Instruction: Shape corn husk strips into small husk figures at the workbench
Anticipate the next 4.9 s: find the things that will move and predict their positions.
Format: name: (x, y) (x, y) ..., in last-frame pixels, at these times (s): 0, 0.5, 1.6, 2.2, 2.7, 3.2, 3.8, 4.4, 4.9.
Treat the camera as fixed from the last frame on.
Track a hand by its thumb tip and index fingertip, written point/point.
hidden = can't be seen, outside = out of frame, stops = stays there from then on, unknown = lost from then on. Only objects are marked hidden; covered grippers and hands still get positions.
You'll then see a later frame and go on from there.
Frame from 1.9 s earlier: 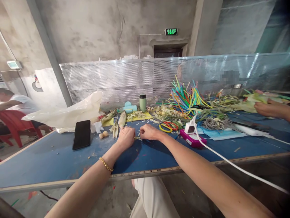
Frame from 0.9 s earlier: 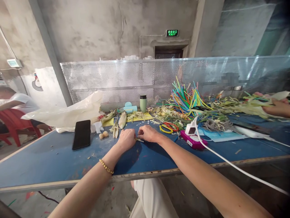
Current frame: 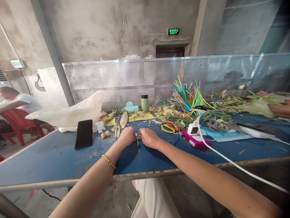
scissors with yellow and red handles: (167, 127) (167, 127) (167, 127) (167, 127) (167, 127) (167, 127) (165, 126) (165, 118) (162, 121)
left hand: (133, 135)/(134, 137) (133, 136)/(134, 137) (132, 135)/(132, 139) (138, 132)/(136, 134) (139, 134)/(137, 134) (139, 133)/(138, 134) (134, 127)/(134, 128) (134, 135)/(136, 136) (134, 135)/(137, 138)
right hand: (142, 136)/(140, 136) (140, 136)/(140, 137) (141, 135)/(141, 137) (142, 134)/(141, 136) (142, 133)/(141, 135) (139, 130)/(139, 133) (166, 127)/(166, 124) (159, 116)/(163, 120) unknown

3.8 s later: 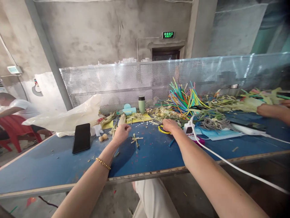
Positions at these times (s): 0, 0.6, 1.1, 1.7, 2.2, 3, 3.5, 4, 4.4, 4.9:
scissors with yellow and red handles: (162, 127) (161, 119) (157, 122) (151, 130) (159, 145) (154, 145) (152, 145) (150, 147) (150, 146) (145, 131)
left hand: (131, 129)/(132, 130) (131, 137)/(133, 138) (131, 137)/(135, 140) (130, 135)/(133, 135) (133, 138)/(134, 141) (132, 136)/(132, 140) (132, 139)/(133, 141) (132, 139)/(132, 142) (131, 138)/(132, 140) (123, 135)/(125, 135)
right hand: (163, 128)/(162, 125) (155, 117)/(159, 121) unknown

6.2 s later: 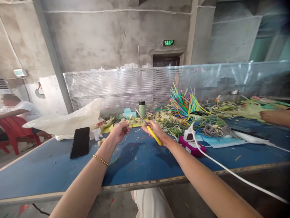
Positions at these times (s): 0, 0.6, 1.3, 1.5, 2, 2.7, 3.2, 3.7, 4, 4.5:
scissors with yellow and red handles: (149, 127) (145, 132) (146, 132) (146, 131) (146, 131) (147, 130) (144, 132) (144, 132) (144, 132) (154, 135)
right hand: (142, 128)/(145, 126) (137, 133)/(141, 134) (138, 133)/(142, 134) (139, 133)/(142, 134) (139, 132)/(142, 134) (140, 130)/(143, 132) (142, 134)/(144, 127) (141, 135)/(144, 129) (141, 133)/(143, 128) (154, 136)/(154, 132)

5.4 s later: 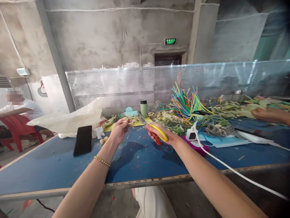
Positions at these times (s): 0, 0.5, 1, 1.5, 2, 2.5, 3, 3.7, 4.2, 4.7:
small corn husk figure: (130, 122) (132, 123) (131, 123) (134, 126) (137, 134) (138, 135) (140, 131) (141, 130) (127, 125) (132, 124)
left hand: (130, 121)/(127, 120) (133, 122)/(130, 122) (129, 121)/(129, 121) (134, 123)/(131, 124) (142, 129)/(140, 129) (142, 129)/(140, 131) (140, 130)/(140, 132) (141, 127)/(139, 129) (128, 119)/(127, 119) (133, 120)/(131, 121)
right hand: (145, 127)/(148, 130) (143, 128)/(145, 132) (141, 130)/(145, 132) (142, 126)/(146, 127) (144, 128)/(147, 122) (144, 129)/(145, 122) (143, 133)/(142, 124) (142, 131)/(143, 124) (137, 131)/(142, 132) (137, 131)/(141, 132)

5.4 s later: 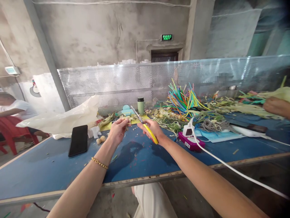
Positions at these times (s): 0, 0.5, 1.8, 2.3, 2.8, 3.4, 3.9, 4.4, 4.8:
small corn husk figure: (130, 122) (140, 129) (141, 134) (135, 131) (133, 130) stops
scissors with yellow and red handles: (145, 125) (146, 128) (144, 126) (148, 125) (146, 131) (146, 132) (151, 128) (154, 135) (156, 139)
left hand: (131, 119)/(129, 120) (143, 134)/(139, 119) (143, 134)/(140, 137) (137, 130)/(135, 131) (135, 129)/(133, 129) (135, 129)/(133, 130) (135, 127)/(133, 126) stops
right hand: (137, 125)/(141, 126) (138, 130)/(139, 122) (141, 130)/(139, 122) (141, 128)/(143, 125) (139, 135)/(141, 133) (139, 134)/(142, 134) (146, 130)/(150, 127) (152, 137)/(153, 132) (153, 137)/(152, 134)

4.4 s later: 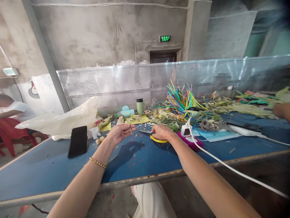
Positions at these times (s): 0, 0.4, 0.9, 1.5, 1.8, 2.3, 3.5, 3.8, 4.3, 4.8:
small corn husk figure: (132, 128) (132, 129) (137, 130) (137, 130) (139, 130) (138, 129) (137, 133) (137, 134) (137, 133) (139, 128)
scissors with yellow and red handles: (153, 136) (155, 139) (157, 142) stops
left hand: (132, 126)/(129, 125) (133, 126)/(131, 127) (139, 128)/(136, 130) (139, 128)/(136, 129) (140, 130)/(136, 127) (139, 128)/(136, 124) (136, 129)/(136, 132) (137, 130)/(137, 132) (138, 129)/(137, 132) (140, 127)/(138, 130)
right hand: (151, 137)/(152, 133) (153, 137)/(151, 134) (138, 131)/(141, 136) (137, 129)/(138, 131) (137, 129)/(138, 128) (137, 128)/(139, 129) (138, 129)/(139, 129) (138, 131)/(139, 130) (139, 131)/(140, 129) (138, 125)/(141, 126)

